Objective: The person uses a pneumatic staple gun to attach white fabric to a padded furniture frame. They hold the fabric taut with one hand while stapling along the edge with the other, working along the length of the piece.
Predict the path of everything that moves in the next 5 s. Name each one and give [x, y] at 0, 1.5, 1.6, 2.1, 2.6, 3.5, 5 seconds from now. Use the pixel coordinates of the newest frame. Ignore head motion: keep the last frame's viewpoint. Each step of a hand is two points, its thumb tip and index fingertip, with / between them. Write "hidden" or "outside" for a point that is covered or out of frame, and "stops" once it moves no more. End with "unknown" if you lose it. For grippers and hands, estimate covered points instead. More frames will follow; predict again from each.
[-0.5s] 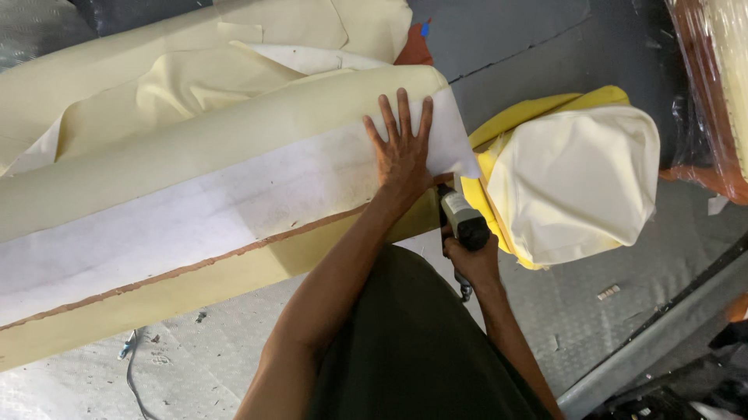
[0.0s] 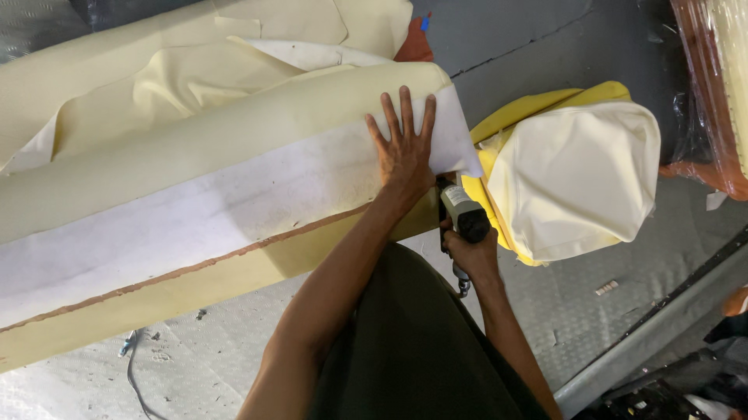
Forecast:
pneumatic staple gun: [464, 215] [456, 212] [458, 215] [451, 219] [449, 220] [451, 217] [537, 259]
white and cream upholstery fabric: [234, 205] [232, 209] [235, 208] [232, 212] [229, 209] [228, 209] [243, 276]
left hand: [443, 170]/[429, 97] [428, 162]/[429, 95] [434, 168]/[429, 100] [422, 167]/[426, 103] [404, 180]/[429, 100] [407, 185]/[429, 99] [389, 254]/[387, 241]
right hand: [450, 234]/[445, 225] [444, 228]/[444, 227] [445, 233]/[443, 228] [436, 238]/[434, 231] [436, 241]/[433, 231] [437, 238]/[434, 228] [507, 273]/[521, 242]

